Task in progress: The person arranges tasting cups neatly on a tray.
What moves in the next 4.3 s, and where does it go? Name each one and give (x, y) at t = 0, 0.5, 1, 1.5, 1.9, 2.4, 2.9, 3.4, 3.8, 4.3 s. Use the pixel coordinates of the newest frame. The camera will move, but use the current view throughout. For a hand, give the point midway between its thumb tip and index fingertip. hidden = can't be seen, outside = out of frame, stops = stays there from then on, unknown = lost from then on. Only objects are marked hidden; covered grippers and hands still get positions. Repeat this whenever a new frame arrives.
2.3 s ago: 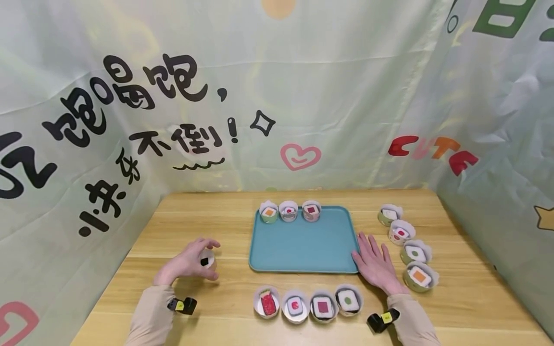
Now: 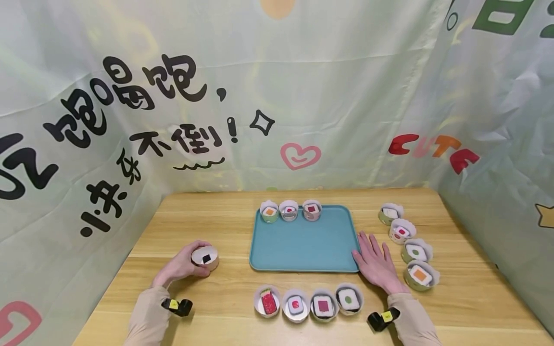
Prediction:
paper cup with black-and-white sushi: (205, 259) (209, 254) (216, 247) (225, 243) (235, 239) (251, 237) (268, 233) (285, 231) (303, 228) (321, 224)
left hand: (214, 262) (217, 255) (223, 248) (233, 244) (243, 241) (260, 238) (278, 234) (295, 232) (313, 230) (330, 225)

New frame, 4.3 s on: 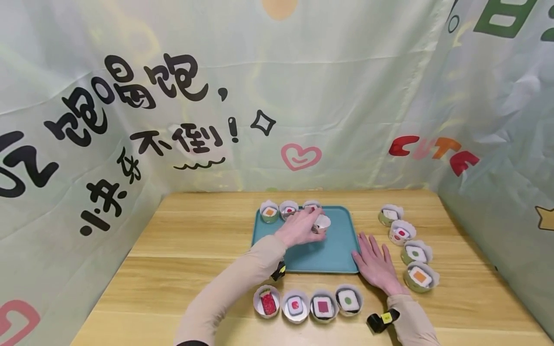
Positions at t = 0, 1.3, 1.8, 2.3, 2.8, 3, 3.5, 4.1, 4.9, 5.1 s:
paper cup with black-and-white sushi: (321, 225) (338, 218) (339, 212) stops
left hand: (331, 225) (342, 217) (339, 214) (339, 214) (338, 215) (337, 217) (299, 217) (256, 243) (256, 247) (256, 247)

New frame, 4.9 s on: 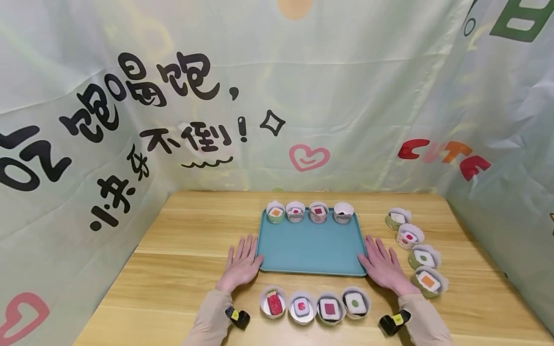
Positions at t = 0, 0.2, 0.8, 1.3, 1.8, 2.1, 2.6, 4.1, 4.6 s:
green paper cup with white sushi: (398, 218) (398, 218) (398, 218) (398, 218) (398, 218) (393, 218) (392, 216) (374, 201) (361, 201)
right hand: (367, 246) (367, 245) (378, 212) (393, 214) (395, 221) (398, 221) (396, 219) (371, 200) (358, 200)

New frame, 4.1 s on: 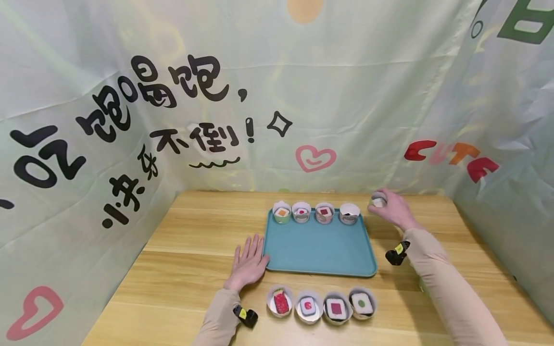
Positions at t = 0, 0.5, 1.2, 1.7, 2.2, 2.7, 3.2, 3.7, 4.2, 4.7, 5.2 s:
green paper cup with white sushi: (380, 202) (367, 202) (347, 207) (331, 210) (320, 213) (308, 217) (297, 224) (288, 227) (287, 231) (284, 231) (283, 230)
right hand: (377, 201) (364, 200) (343, 206) (327, 211) (317, 212) (308, 218) (296, 225) (289, 227) (288, 231) stops

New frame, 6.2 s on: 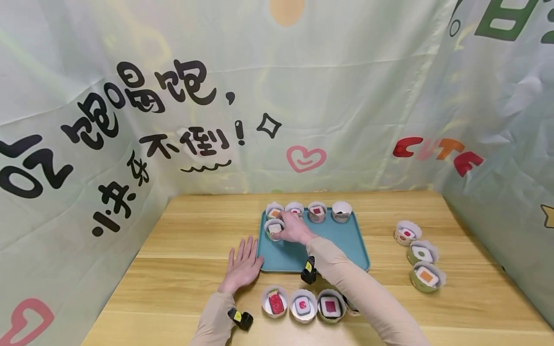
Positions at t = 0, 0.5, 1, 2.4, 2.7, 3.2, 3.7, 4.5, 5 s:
right hand: (278, 229) (278, 231) (280, 229) (320, 215) (331, 209) (353, 199) (374, 202) (392, 216) (395, 224)

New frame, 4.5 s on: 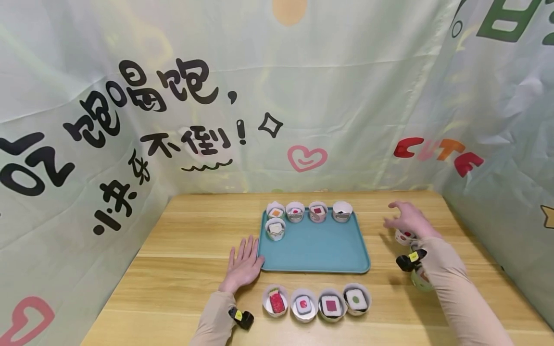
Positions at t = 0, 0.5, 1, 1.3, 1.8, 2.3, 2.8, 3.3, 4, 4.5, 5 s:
paper cup with red-dot sushi: (405, 235) (405, 235) (405, 235) (403, 235) (403, 233) (398, 227) (389, 219) (381, 215) (366, 214) (355, 215) (338, 219)
right hand: (392, 216) (395, 223) (401, 229) (403, 232) (404, 234) (395, 227) (387, 217) (377, 213) (363, 209) (351, 210) (335, 218)

